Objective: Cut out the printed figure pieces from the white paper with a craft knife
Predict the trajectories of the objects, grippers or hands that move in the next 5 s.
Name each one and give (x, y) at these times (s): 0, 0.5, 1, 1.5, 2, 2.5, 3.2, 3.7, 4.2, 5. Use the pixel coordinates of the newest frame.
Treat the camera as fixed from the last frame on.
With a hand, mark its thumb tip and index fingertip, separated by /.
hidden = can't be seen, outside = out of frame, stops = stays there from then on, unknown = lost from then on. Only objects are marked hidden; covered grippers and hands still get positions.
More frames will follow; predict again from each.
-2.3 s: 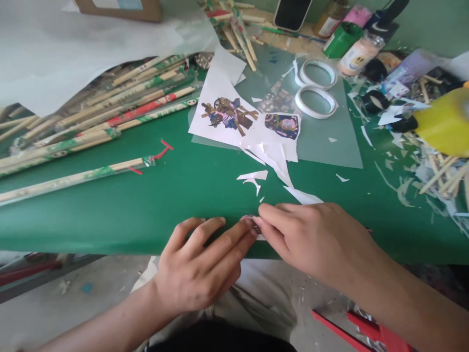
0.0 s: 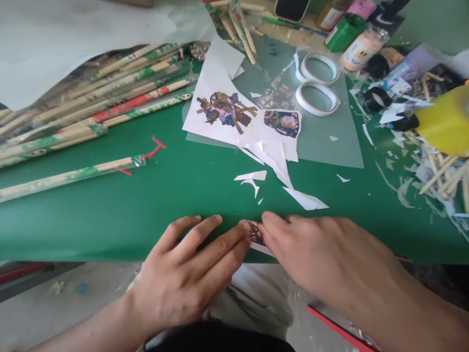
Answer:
craft knife: (322, 239) (267, 222) (317, 238) (318, 238) (318, 237) (320, 238) (328, 240) (332, 241) (339, 244) (282, 226)
left hand: (231, 259)/(249, 242) (236, 259)/(252, 242) (235, 257)/(253, 240) (235, 258)/(252, 239) (236, 257)/(252, 240) (235, 257)/(251, 240) (235, 255)/(251, 239) (235, 255)/(251, 240) (236, 253)/(252, 237) (240, 256)/(253, 238)
right hand: (275, 232)/(284, 248) (279, 221)/(297, 244) (265, 227)/(277, 244) (263, 226)/(278, 245) (264, 226)/(277, 244) (272, 228)/(278, 244) (285, 229)/(285, 244) (291, 232)/(286, 246) (299, 235)/(295, 247) (309, 238)/(308, 252)

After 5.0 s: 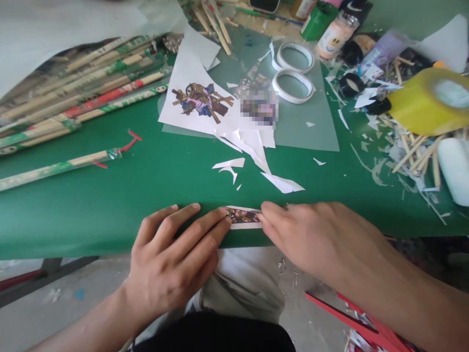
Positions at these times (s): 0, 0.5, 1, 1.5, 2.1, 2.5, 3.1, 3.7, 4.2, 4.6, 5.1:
craft knife: (261, 212) (265, 213) (271, 213) (275, 213) (278, 216) (280, 216) (284, 209) (324, 201) (328, 204) (334, 211) (273, 212)
long narrow printed paper piece: (242, 217) (245, 216) (247, 216) (248, 215) (248, 215) (245, 220) (263, 236) (258, 232) stops
left hand: (217, 241)/(229, 223) (221, 239)/(232, 219) (219, 237)/(235, 219) (216, 236)/(233, 217) (217, 236)/(234, 218) (230, 238)/(246, 219) (251, 249)/(272, 229) (251, 245)/(269, 225) stops
right hand: (286, 221)/(283, 233) (291, 221)/(286, 233) (294, 221)/(293, 234) (306, 224)/(300, 234) (307, 226)/(301, 234) (295, 227)/(298, 239) (293, 209)/(307, 218) (285, 205)/(299, 215) (288, 207)/(300, 219) (290, 210)/(298, 222) (295, 219)/(298, 229)

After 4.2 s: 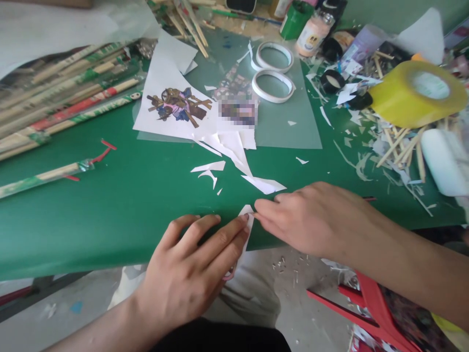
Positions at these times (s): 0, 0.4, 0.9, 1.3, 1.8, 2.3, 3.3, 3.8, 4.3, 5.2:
craft knife: (309, 206) (315, 213) (256, 216) (256, 218) (257, 218) (258, 203) (242, 231) (240, 231) (240, 232) (244, 231)
long narrow printed paper piece: (240, 238) (240, 239) (240, 239) (239, 240) (240, 242) (237, 241) (217, 213) (214, 213) stops
left hand: (230, 253)/(248, 231) (231, 253)/(249, 231) (230, 252)/(249, 230) (230, 254)/(248, 232) (229, 248)/(252, 230) (232, 247)/(247, 238) (198, 252)/(223, 236) (205, 251)/(224, 232) (206, 251)/(224, 232) (206, 254)/(225, 235)
right hand: (270, 211)/(283, 223) (273, 213)/(281, 226) (279, 223)/(281, 234) (269, 227)/(273, 243) (266, 223)/(276, 247) (260, 211)/(259, 213) (252, 235)/(265, 254) (252, 238)/(262, 256) (251, 239)/(262, 256) (256, 233)/(271, 251)

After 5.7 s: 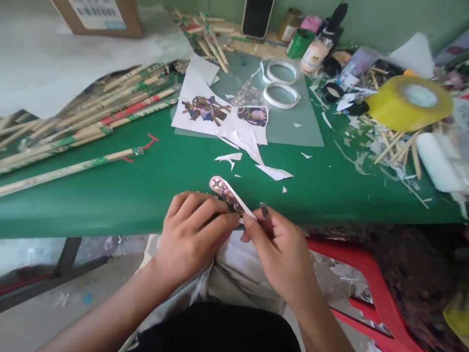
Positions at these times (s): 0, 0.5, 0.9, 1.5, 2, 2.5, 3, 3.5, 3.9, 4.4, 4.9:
craft knife: (265, 214) (299, 282) outside hidden outside hidden outside outside outside outside hidden
long narrow printed paper piece: (230, 198) (231, 264) outside hidden hidden hidden hidden hidden (201, 346) (196, 342) outside
white paper border offcut: (240, 201) (248, 270) outside hidden hidden hidden hidden hidden outside (237, 339) outside
left hand: (232, 220)/(237, 221) (237, 266)/(222, 276) unknown
right hand: (247, 218)/(248, 234) (269, 289)/(262, 297) unknown

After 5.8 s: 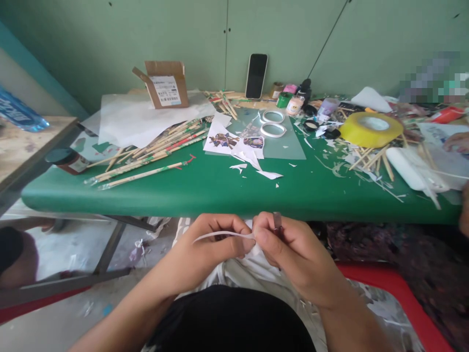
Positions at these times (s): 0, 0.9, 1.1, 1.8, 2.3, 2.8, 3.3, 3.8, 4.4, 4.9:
craft knife: (278, 223) (277, 220) (274, 219) (275, 220) (320, 220) (287, 200) (323, 177) (323, 166) (305, 160) (267, 171)
long narrow printed paper piece: (231, 236) (243, 239) (245, 241) (228, 237) (238, 227) (259, 212) (281, 182) (282, 166) hidden hidden
white paper border offcut: (238, 235) (249, 230) (250, 233) (241, 251) (288, 254) hidden hidden hidden hidden hidden
white sheet with brown printed figure: (224, 141) (224, 141) (224, 141) (224, 141) (224, 141) (224, 141) (220, 136) (219, 137) (215, 128) (210, 140)
paper piece with wide purple print: (254, 142) (254, 142) (254, 142) (254, 142) (254, 142) (254, 142) hidden hidden hidden (238, 145)
left hand: (255, 242)/(247, 251) (256, 234)/(251, 246) (257, 239)/(250, 252) (264, 242)/(253, 251) (247, 222)/(247, 229) (258, 212)/(256, 203) (267, 154)/(266, 144) (269, 153)/(268, 143) (262, 144)/(265, 131) (222, 150)/(222, 138)
right hand: (255, 227)/(268, 253) (252, 232)/(253, 250) (252, 234)/(253, 251) (252, 225)/(262, 247) (292, 232)/(306, 245) (266, 200)/(271, 217) (299, 173)/(297, 178) (301, 163)/(296, 165) (293, 127)/(293, 132) (257, 175)/(255, 173)

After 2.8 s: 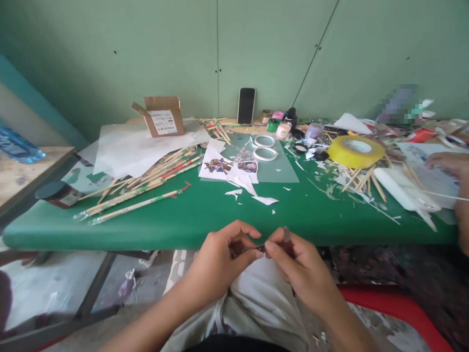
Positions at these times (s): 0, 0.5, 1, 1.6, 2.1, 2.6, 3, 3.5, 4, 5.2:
craft knife: (287, 237) (321, 209) (319, 194) (301, 185) (265, 197) (257, 193) (239, 197) (239, 202) (269, 225) (303, 196)
long narrow printed paper piece: (259, 249) (279, 212) (279, 193) hidden hidden hidden hidden hidden hidden hidden
white sheet with brown printed figure: (217, 166) (217, 164) (216, 164) (212, 158) (207, 167) (208, 188) (209, 199) (208, 198) (210, 198) (226, 164)
paper piece with wide purple print: (248, 166) hidden hidden hidden (235, 172) (241, 183) (245, 189) (244, 190) (246, 192) (285, 193)
left hand: (258, 249)/(256, 238) (263, 180)/(262, 169) (266, 178)/(264, 168) (258, 171)/(260, 158) (219, 176)/(218, 165) (220, 199)/(224, 188) (229, 213)/(231, 202) (229, 212)/(233, 200) (235, 217)/(233, 199) (230, 181)/(240, 174)
right hand: (266, 238)/(272, 255) (297, 204)/(295, 208) (297, 191)/(293, 192) (286, 154)/(287, 157) (255, 203)/(253, 199) (260, 193)/(259, 199) (242, 199)/(245, 206) (247, 204)/(246, 212) (273, 225)/(277, 234) (288, 194)/(285, 197)

